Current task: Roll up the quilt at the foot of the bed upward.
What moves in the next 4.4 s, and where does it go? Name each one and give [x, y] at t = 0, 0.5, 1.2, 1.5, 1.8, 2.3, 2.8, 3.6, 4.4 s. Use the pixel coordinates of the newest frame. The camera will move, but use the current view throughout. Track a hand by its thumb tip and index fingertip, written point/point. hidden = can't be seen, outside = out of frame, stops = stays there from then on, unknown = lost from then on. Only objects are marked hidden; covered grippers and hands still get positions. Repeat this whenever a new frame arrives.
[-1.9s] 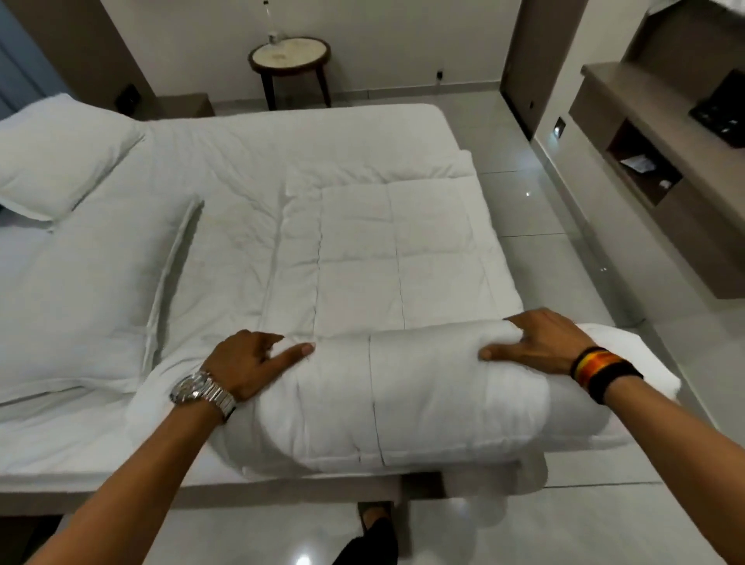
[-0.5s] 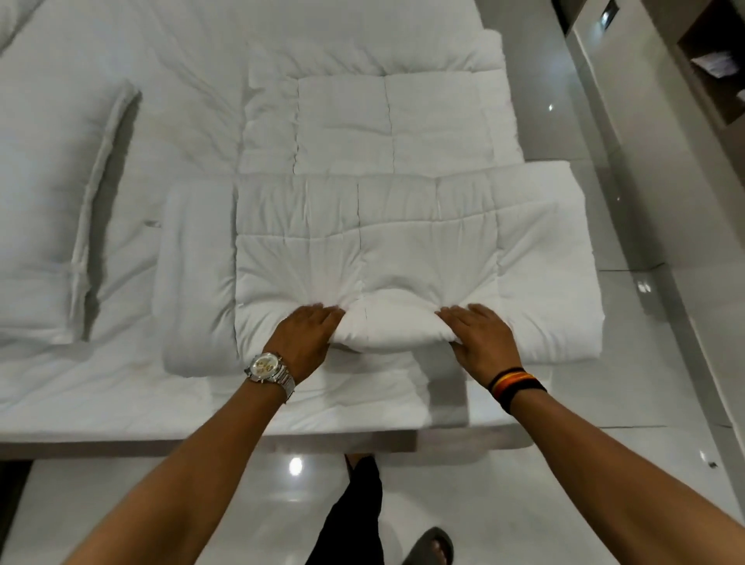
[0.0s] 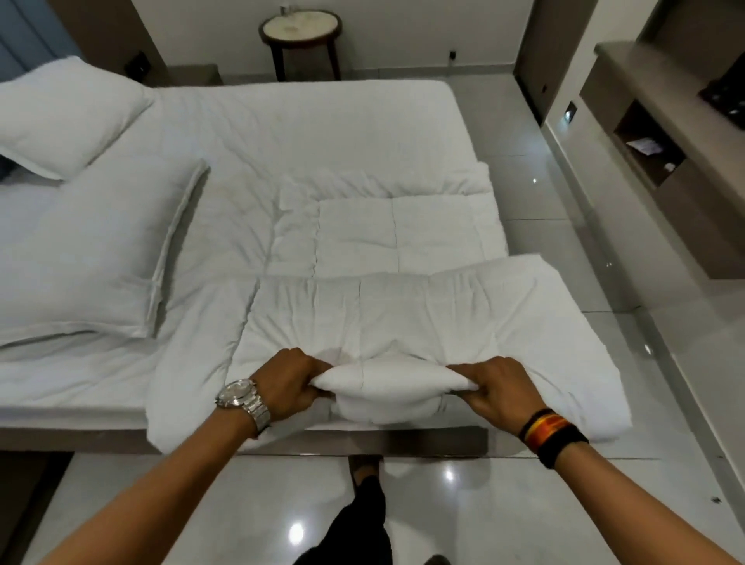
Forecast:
white quilt: [390, 326] [383, 259] [378, 238] [375, 244] [376, 240] [378, 242] [401, 331] [389, 290] [402, 296]
left hand: [329, 389]/[334, 380] [348, 223]/[336, 200] [364, 246]/[349, 223] [359, 291]/[336, 260] [361, 260]/[342, 239] [358, 260]/[349, 253] [366, 328]/[328, 342] [370, 270]/[354, 245] [305, 293]/[277, 273]
right hand: [455, 391]/[446, 376] [425, 201]/[434, 200] [417, 252]/[437, 227] [420, 301]/[439, 266] [410, 263]/[428, 236] [415, 274]/[425, 257] [437, 339]/[449, 344] [415, 270]/[435, 240] [359, 280]/[358, 245]

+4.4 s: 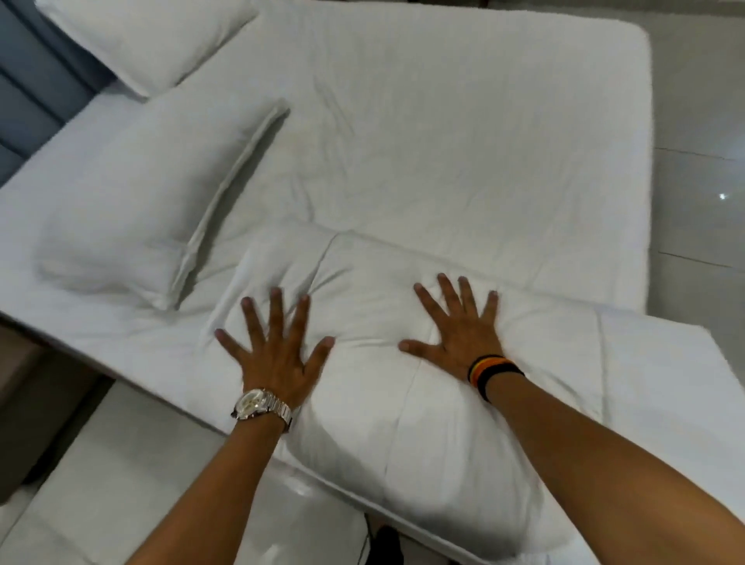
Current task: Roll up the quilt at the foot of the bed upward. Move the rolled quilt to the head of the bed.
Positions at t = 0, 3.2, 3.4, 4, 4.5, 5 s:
white quilt: [454, 390] outside outside outside outside outside
white striped pillow: [157, 200] [157, 200] [157, 200] [157, 200] [157, 200] [142, 181]
left hand: [324, 339]/[298, 299] outside outside outside [44, 170]/[58, 158] [41, 121]/[55, 122]
right hand: [401, 344]/[419, 286] outside outside outside/[13, 122] [116, 164]/[168, 159] [109, 153]/[154, 150]

